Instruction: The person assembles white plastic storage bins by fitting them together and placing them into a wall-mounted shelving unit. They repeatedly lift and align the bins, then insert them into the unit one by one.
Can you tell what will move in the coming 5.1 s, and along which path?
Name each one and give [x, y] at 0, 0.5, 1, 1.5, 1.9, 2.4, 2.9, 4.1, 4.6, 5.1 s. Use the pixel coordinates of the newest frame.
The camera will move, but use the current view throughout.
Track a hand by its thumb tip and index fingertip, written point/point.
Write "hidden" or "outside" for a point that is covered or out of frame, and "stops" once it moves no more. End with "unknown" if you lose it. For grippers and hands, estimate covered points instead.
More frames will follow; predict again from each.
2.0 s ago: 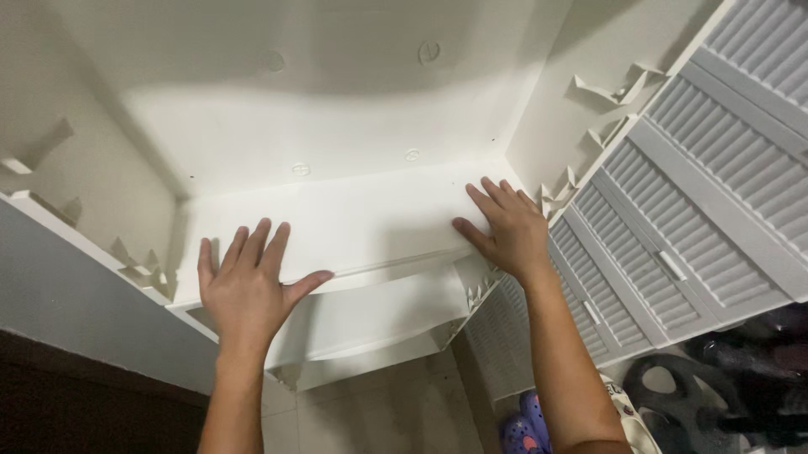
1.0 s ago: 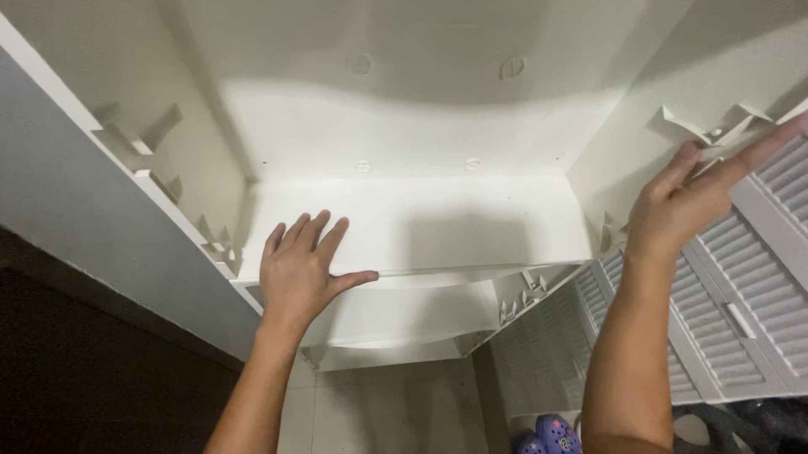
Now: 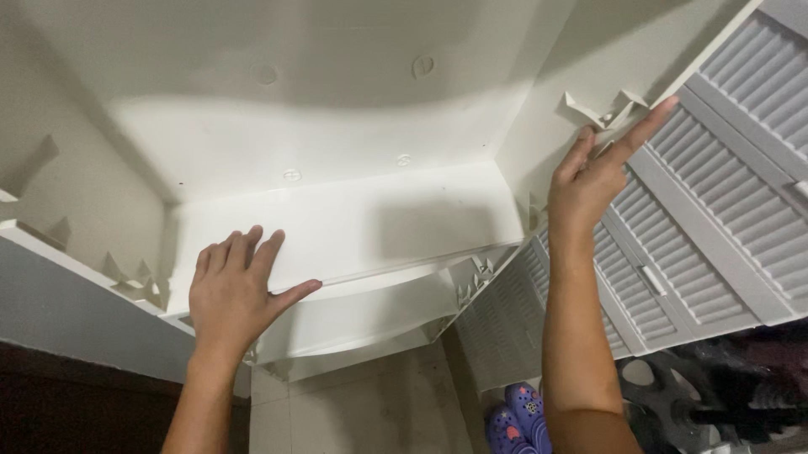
left hand: [321, 286]/[274, 237] [313, 290]/[266, 232] [297, 297]/[253, 240] [300, 279]/[262, 220] [298, 276]/[266, 219] [319, 277]/[294, 236] outside [315, 218]/[283, 148] [396, 182]/[346, 114] [399, 205]/[370, 115]
right hand: [596, 137]/[665, 124] [601, 151]/[681, 141] [478, 182]/[542, 158] [348, 259]/[359, 195] [346, 257]/[358, 197] [198, 353]/[228, 321] outside outside outside outside

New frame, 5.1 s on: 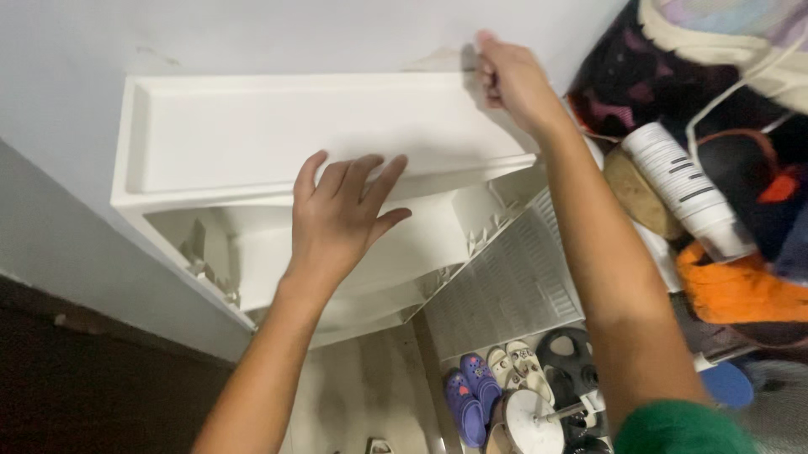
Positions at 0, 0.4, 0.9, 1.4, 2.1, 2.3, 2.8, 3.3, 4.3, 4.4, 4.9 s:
left hand: [407, 215]/[397, 171] [256, 228]/[230, 224] [328, 264]/[305, 234] [334, 254]/[303, 234] [322, 254]/[307, 233] [316, 246]/[308, 232] [309, 228]/[309, 222] [330, 239]/[320, 214] [340, 249]/[328, 221] [340, 251]/[327, 223] [330, 298]/[319, 272]
right hand: [488, 45]/[498, 74] [453, 208]/[456, 199] [386, 272]/[392, 221] [403, 238]/[393, 212] [435, 223]/[430, 208] [433, 221]/[431, 213] [442, 222]/[453, 216] [453, 218]/[478, 209] [433, 242]/[449, 228] [432, 243]/[448, 228] [428, 288]/[430, 285]

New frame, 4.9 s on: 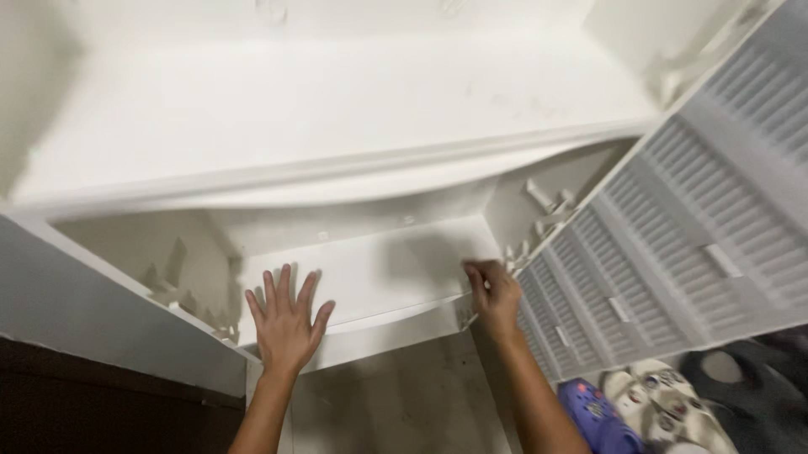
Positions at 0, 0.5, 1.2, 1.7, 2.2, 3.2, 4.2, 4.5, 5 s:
left hand: [331, 304]/[311, 272] [398, 453]/[392, 410] outside outside outside unknown
right hand: [466, 267]/[469, 263] [547, 321]/[515, 357] outside outside outside unknown

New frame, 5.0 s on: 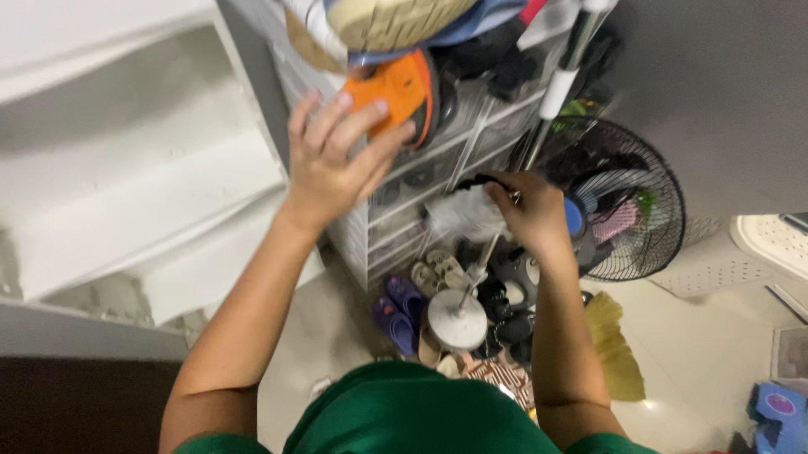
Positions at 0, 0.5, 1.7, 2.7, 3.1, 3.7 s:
blue, black and white cloth rag: [470, 209] [400, 237] [253, 260] [249, 292] [241, 302] [278, 244]
left hand: [394, 147]/[401, 129] [369, 238]/[366, 236] [216, 305]/[194, 286] [210, 292]/[221, 282] [193, 297]/[201, 284] [225, 308]/[219, 276]
right hand: [492, 188]/[494, 179] [440, 200]/[417, 196] [267, 229]/[254, 237] [230, 301]/[218, 285] [260, 269]/[250, 273] [262, 234]/[268, 227]

